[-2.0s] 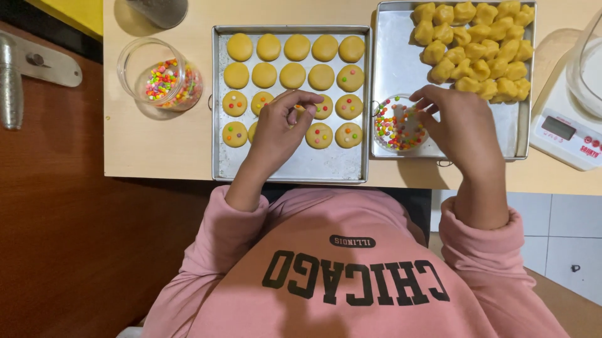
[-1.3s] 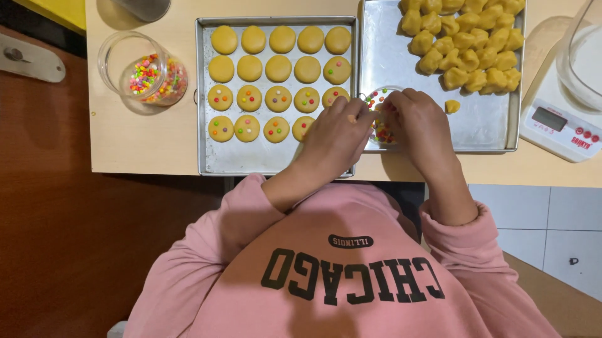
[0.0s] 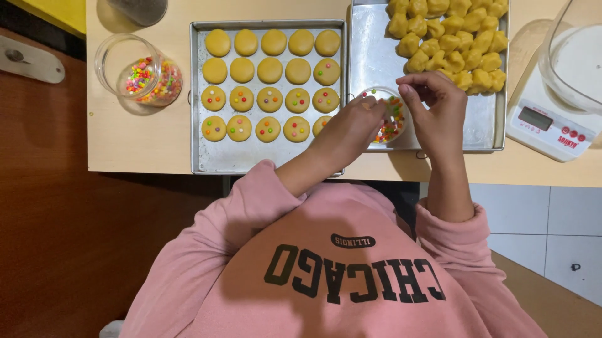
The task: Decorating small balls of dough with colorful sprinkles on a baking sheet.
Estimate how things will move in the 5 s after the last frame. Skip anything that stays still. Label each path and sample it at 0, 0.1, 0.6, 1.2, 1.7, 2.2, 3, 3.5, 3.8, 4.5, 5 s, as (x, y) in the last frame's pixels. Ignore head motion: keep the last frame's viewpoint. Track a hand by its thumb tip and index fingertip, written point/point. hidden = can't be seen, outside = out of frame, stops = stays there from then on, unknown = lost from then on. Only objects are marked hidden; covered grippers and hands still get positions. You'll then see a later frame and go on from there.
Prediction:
white candy sprinkle: hidden hidden hidden hidden hidden hidden (289, 73) (295, 57) (295, 59) (294, 65) (294, 68)
left hand: (379, 119)/(382, 117) (373, 115)/(374, 110) (284, 98)/(286, 96) (282, 100)/(285, 96) (280, 100)/(283, 93) (281, 99)/(284, 93) (289, 80)/(295, 69) (271, 83)/(273, 67) (267, 89)/(266, 78) (269, 94)/(269, 85) (279, 96)/(274, 76)
right hand: (401, 85)/(399, 80) (391, 81)/(389, 76) (336, 68)/(331, 67) (343, 72)/(336, 74) (345, 70)/(338, 75) (345, 76)/(333, 78) (298, 71)/(288, 71) (296, 55)/(294, 56) (299, 63)/(295, 64) (299, 66)/(297, 66) (288, 93)/(281, 90)

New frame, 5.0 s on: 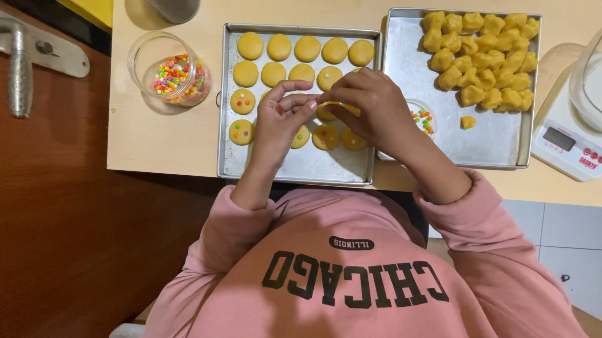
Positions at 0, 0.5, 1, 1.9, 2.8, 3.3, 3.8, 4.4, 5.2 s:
red candy sprinkle: hidden hidden hidden hidden hidden hidden (423, 122) (407, 111) (383, 94)
pale yellow candy sprinkle: (317, 100) (338, 70) hidden hidden (337, 75) stops
left hand: (318, 104)/(313, 84) (315, 99)/(317, 88) (310, 103)/(312, 96) (310, 104)/(314, 97) (387, 138)/(395, 130) (390, 131)/(399, 126) (408, 124)/(412, 115) (412, 125)/(420, 113) (336, 112)/(337, 105)
right hand: (329, 102)/(322, 100) (348, 76)/(342, 69) (343, 74)/(338, 72) (347, 78)/(341, 78) (416, 150)/(414, 129) (413, 132)/(407, 125) (423, 127)/(426, 119) (434, 124)/(426, 115) (382, 99)/(394, 77)

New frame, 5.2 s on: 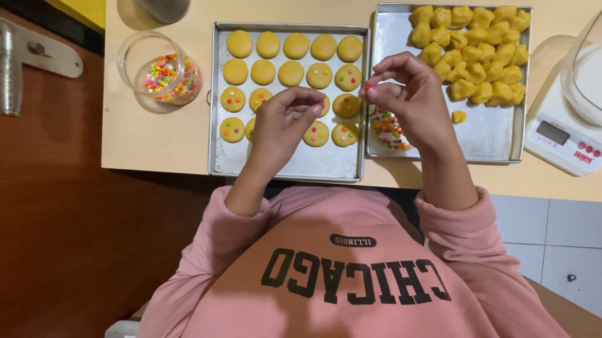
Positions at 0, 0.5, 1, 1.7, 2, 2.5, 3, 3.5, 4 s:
red candy sprinkle: (368, 89) hidden hidden (321, 80) stops
left hand: (321, 107)/(322, 101) (283, 110)/(289, 104) (283, 112)/(288, 105) (281, 89)/(287, 82) (282, 70)/(297, 63) (271, 84)/(296, 63) (263, 77)/(294, 57) (278, 74)/(294, 65) (279, 73)/(293, 69)
right hand: (366, 93)/(377, 72) (322, 77)/(315, 63) (334, 81)/(317, 67) (348, 69)/(340, 44) (404, 79)/(412, 63) (424, 96)/(436, 85) stops

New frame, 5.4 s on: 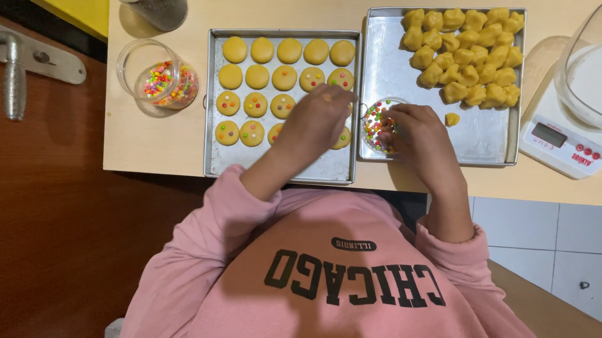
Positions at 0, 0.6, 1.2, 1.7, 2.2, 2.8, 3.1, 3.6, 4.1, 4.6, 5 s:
purple candy sprinkle: hidden hidden hidden hidden hidden hidden hidden (391, 116) (386, 105) (279, 73) (279, 77)
left hand: (344, 109)/(353, 98) (373, 121)/(381, 108) (395, 126)/(397, 110) (390, 123)/(395, 113) (388, 119)/(393, 110) (386, 118)/(391, 108) (387, 122)/(391, 112) (388, 114)/(392, 106) (384, 108)/(385, 101) (278, 74)/(277, 74) (277, 76)/(277, 78)
right hand: (389, 137)/(383, 116) (398, 119)/(396, 112) (401, 114)/(403, 107) (402, 116)/(404, 105) (411, 114)/(409, 92) (406, 120)/(414, 88) (403, 119)/(413, 88) (397, 116)/(420, 83) (391, 118)/(404, 89) (380, 141)/(373, 128) (382, 142)/(371, 131)

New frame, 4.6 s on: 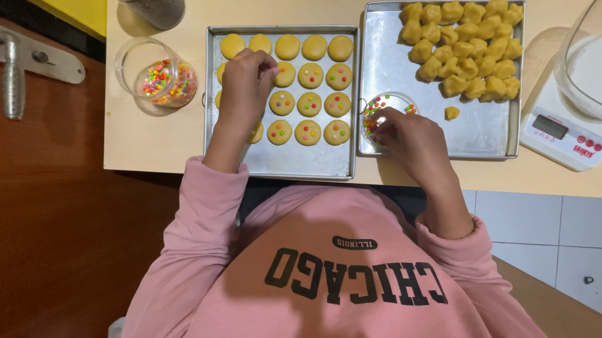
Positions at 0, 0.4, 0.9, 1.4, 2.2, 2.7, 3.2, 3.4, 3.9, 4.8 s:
red candy sprinkle: hidden hidden (383, 124) (386, 122) (296, 66) (292, 70) (289, 74) stops
left hand: (277, 71)/(276, 71) (276, 73)/(276, 75) (274, 77)/(278, 77) (274, 78)/(277, 78) (275, 80)/(280, 80) (271, 75)/(276, 76) (266, 74)/(274, 70) (266, 72)/(272, 68) (349, 128)/(351, 122) (378, 121)/(385, 119)
right hand: (380, 137)/(373, 124) (382, 138)/(371, 127) (385, 124)/(387, 100) (385, 120)/(394, 96) (298, 71)/(292, 51) (294, 65)/(281, 55) (309, 73)/(286, 59) (309, 71)/(285, 62) (379, 105)/(377, 82) (404, 125)/(399, 117)

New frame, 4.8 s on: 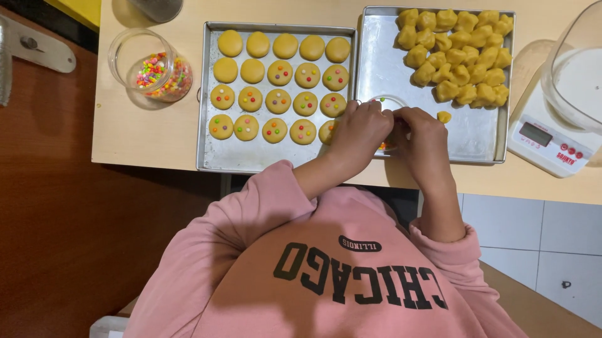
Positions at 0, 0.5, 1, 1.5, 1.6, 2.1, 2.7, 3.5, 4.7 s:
left hand: (371, 123)/(378, 122) (386, 112)/(392, 107) (383, 114)/(392, 102) (338, 107)/(345, 94) (311, 85)/(313, 74) (283, 70)/(287, 63) stops
right hand: (397, 128)/(392, 120) (400, 116)/(402, 108) (395, 118)/(403, 108) (380, 99)/(383, 92) (373, 75)/(377, 72) (354, 45)/(342, 46) (353, 40)/(342, 41) (343, 32)/(348, 19) (355, 44)/(344, 25)

